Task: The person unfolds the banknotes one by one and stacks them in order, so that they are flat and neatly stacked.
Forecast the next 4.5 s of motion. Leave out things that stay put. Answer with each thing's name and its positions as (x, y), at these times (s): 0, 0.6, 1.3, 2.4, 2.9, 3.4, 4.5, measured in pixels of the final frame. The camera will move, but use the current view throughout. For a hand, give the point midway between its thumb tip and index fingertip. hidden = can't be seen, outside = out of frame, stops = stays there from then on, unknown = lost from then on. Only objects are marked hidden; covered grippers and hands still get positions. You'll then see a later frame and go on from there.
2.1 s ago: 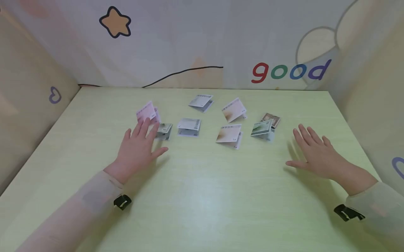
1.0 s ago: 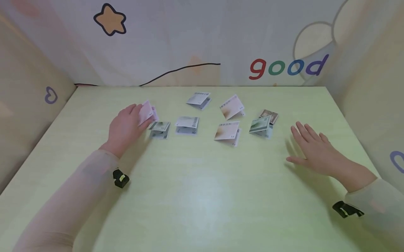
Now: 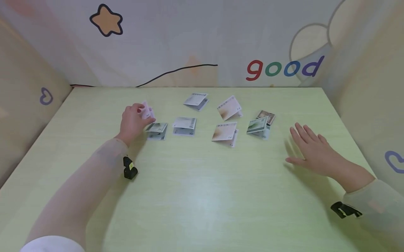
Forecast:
pink 100 banknote: (146, 111) (139, 115) (117, 118) (122, 122) (154, 131) (183, 138) (221, 157)
left hand: (155, 114) (140, 108) (108, 113) (104, 121) (137, 130) (165, 135) (202, 154)

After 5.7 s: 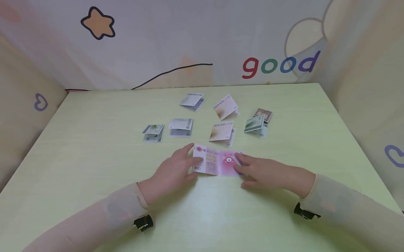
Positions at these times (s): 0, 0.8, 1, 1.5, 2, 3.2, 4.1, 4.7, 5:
left hand: (201, 164) (206, 176) (205, 176) (203, 175) (205, 174) (174, 132) (173, 128) (173, 127) (172, 122)

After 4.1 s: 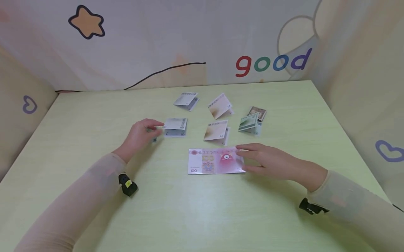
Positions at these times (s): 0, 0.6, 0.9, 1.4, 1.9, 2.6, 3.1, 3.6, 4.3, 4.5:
green 50 banknote: (175, 127) (175, 126) (175, 128) (174, 127) (177, 126) (190, 130) (202, 134) (212, 139) (217, 141) (217, 142)
left hand: (168, 128) (167, 127) (166, 122) (162, 116) (162, 119) (171, 125) (183, 133) (190, 141) (196, 145) (196, 145)

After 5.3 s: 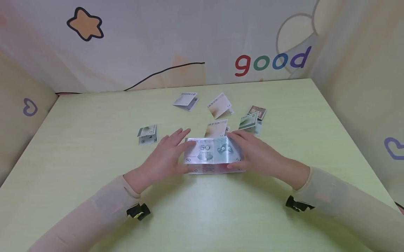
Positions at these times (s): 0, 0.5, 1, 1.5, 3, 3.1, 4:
green 50 banknote: (213, 150) (215, 154) (216, 155) (216, 157) (217, 163) stops
left hand: (197, 153) (201, 157) (202, 158) (203, 159) (204, 165) (205, 165) (204, 171)
right hand: (228, 149) (229, 151) (231, 155) (233, 158) (235, 165) stops

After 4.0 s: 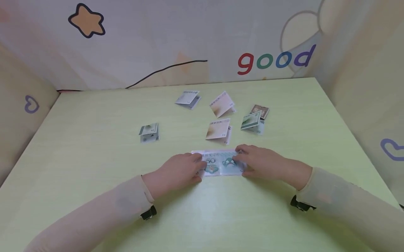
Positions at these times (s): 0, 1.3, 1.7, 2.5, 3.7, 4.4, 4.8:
left hand: (206, 170) (196, 176) (196, 175) (194, 175) (190, 112) (192, 105) (193, 103)
right hand: (237, 165) (237, 174) (237, 175) (237, 175) (235, 172) stops

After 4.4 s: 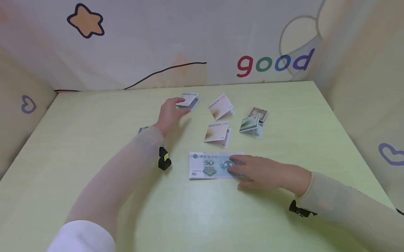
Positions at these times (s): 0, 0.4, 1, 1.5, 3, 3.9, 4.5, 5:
green 50 banknote: (188, 100) (189, 100) (189, 101) (185, 103) (187, 126) (211, 143) (213, 145) (214, 152)
left hand: (191, 107) (192, 105) (192, 105) (184, 101) (171, 118) (190, 137) (191, 143) (196, 148)
right hand: (233, 175) (233, 175) (233, 175) (233, 175) (232, 168) (226, 148) (226, 149) (228, 151)

